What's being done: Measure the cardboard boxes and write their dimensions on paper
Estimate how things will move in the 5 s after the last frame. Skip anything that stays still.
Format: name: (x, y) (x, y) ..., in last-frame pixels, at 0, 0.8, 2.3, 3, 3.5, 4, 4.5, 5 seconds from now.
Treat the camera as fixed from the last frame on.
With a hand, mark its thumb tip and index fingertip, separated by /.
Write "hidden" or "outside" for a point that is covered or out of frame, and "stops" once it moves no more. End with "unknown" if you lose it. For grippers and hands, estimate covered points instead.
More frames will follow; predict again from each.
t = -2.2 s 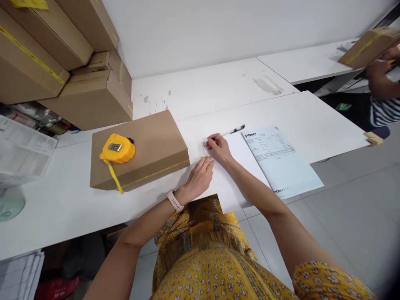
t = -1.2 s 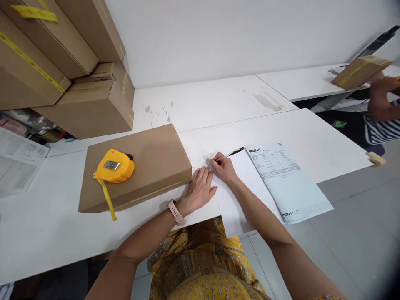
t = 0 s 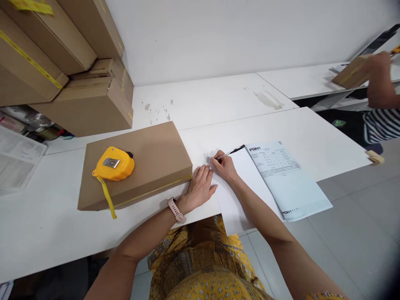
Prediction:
black and white pen: (229, 153) (228, 154) (228, 153) (229, 153) (229, 153) (229, 152) (229, 153) (221, 168)
left hand: (216, 185)/(213, 171) (216, 184)/(212, 171) (216, 185)/(212, 170) (216, 185)/(212, 171) (216, 184)/(212, 171) (217, 185)/(212, 171) (216, 185)/(213, 171) (210, 193)/(212, 181)
right hand: (211, 159)/(215, 162) (211, 159)/(215, 162) (212, 159)/(216, 162) (212, 159)/(216, 162) (213, 159)/(216, 161) (214, 159)/(217, 161) (213, 158)/(217, 161) (223, 158)/(214, 152)

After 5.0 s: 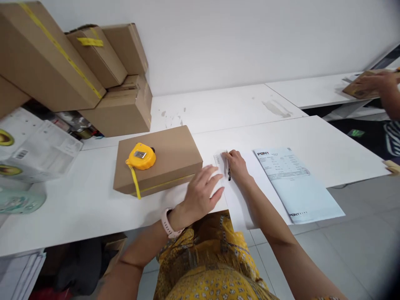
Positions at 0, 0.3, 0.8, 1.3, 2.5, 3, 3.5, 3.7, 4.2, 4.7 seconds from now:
yellow tape measure: (142, 157) (144, 157) (154, 159) (99, 158) (92, 170) (79, 187) (167, 203) (167, 206) (171, 207) (103, 226)
black and white pen: (228, 167) (217, 187) stops
left hand: (218, 184)/(220, 175) (154, 164)/(133, 146) (137, 158)/(156, 156) (81, 156)/(96, 152) (75, 168)/(91, 167) (61, 202)/(87, 181) (163, 211)/(169, 188) (160, 212)/(168, 190) (164, 217)/(169, 191) (87, 238)/(93, 213)
right hand: (231, 159)/(222, 154) (235, 153)/(227, 145) (176, 142)/(176, 162) (188, 127)/(201, 139) (178, 143)/(190, 151) (176, 128)/(184, 136) (145, 130)/(156, 134) (145, 136)/(156, 137) (147, 134)/(158, 137) (201, 153)/(194, 148)

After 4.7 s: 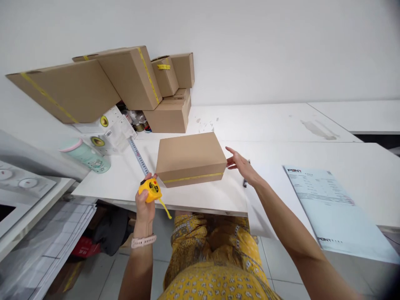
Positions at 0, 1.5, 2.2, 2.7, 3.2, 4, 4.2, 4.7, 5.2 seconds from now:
yellow tape measure: (150, 189) (206, 214) (199, 211) (200, 213) (200, 233) (227, 220) (201, 180) (185, 156) (182, 157)
cardboard box with yellow tape: (190, 159) (197, 154) (197, 154) (197, 155) (196, 165) (197, 157) stops
black and white pen: (246, 175) (246, 175) (246, 175) (246, 175) (246, 175) (246, 175) (246, 175) (246, 172) (274, 159)
left hand: (148, 188)/(149, 176) (208, 224)/(210, 195) (198, 217)/(208, 194) (201, 218)/(209, 194) (204, 246)/(205, 217) (233, 235)/(233, 197) (211, 190)/(209, 164) (194, 160)/(191, 144) (246, 194)/(254, 188)
right hand: (233, 152)/(225, 149) (219, 133)/(206, 132) (205, 138)/(207, 134) (206, 136)/(207, 134) (212, 162)/(210, 159) (248, 198)/(242, 193) (262, 169)/(255, 169) (255, 166)/(251, 167) (253, 163)/(253, 163)

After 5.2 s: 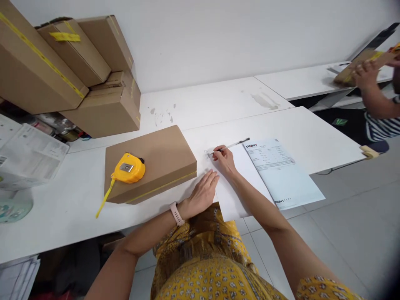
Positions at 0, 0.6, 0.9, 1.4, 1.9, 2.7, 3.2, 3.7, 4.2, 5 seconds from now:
black and white pen: (231, 146) (225, 149) stops
left hand: (213, 188)/(220, 178) (217, 180)/(213, 167) stops
right hand: (215, 152)/(215, 151) (210, 153)/(216, 157) stops

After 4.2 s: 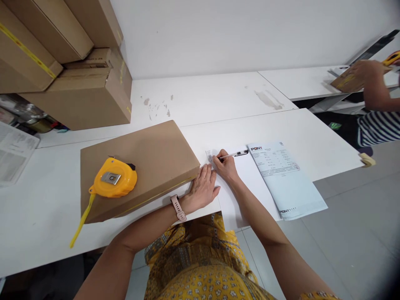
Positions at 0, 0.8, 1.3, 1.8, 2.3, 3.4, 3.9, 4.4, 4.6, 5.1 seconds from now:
yellow tape measure: (114, 178) (114, 178) (114, 178) (114, 178) (114, 178) (114, 178) (114, 178) (117, 175) (114, 192) (81, 194)
black and white pen: (231, 155) (231, 155) (231, 155) (231, 154) (232, 154) (232, 154) (218, 165) (212, 184) stops
left hand: (219, 186)/(214, 171) (220, 186)/(214, 171) (219, 186)/(214, 171) (219, 186)/(214, 171) (220, 186)/(214, 171) (219, 186)/(214, 171) (218, 194)/(218, 181) (134, 185)/(101, 163) (97, 211)/(114, 171) (43, 208)/(91, 183)
right hand: (214, 157)/(219, 162) (215, 157)/(220, 162) (215, 156)/(219, 161) (215, 157)/(220, 161) (216, 157)/(220, 161) (216, 156)/(220, 161) (221, 157)/(213, 152) (219, 147)/(210, 139) (181, 160)/(170, 159) (135, 136)/(160, 162)

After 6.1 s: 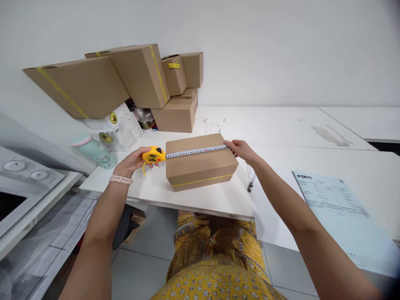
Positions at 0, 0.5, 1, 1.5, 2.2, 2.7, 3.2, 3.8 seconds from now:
yellow tape measure: (154, 155) (159, 154) (168, 150) (169, 149) (194, 169) (206, 198) (207, 225) (207, 210)
cardboard box with yellow tape: (201, 163) (204, 165) (213, 166) (208, 165) stops
left hand: (152, 150)/(160, 153) (157, 147)/(164, 152) (168, 144)/(174, 149) (169, 146)/(177, 149) (200, 176)/(204, 157) (212, 208)/(196, 172) (210, 221)/(214, 206) (208, 202)/(212, 189)
right hand: (224, 141)/(231, 150) (230, 148)/(238, 156) (243, 153)/(249, 162) (242, 154)/(247, 156) (237, 143)/(223, 154) (213, 160)/(218, 167) (215, 133)/(224, 140) (212, 141)/(224, 144)

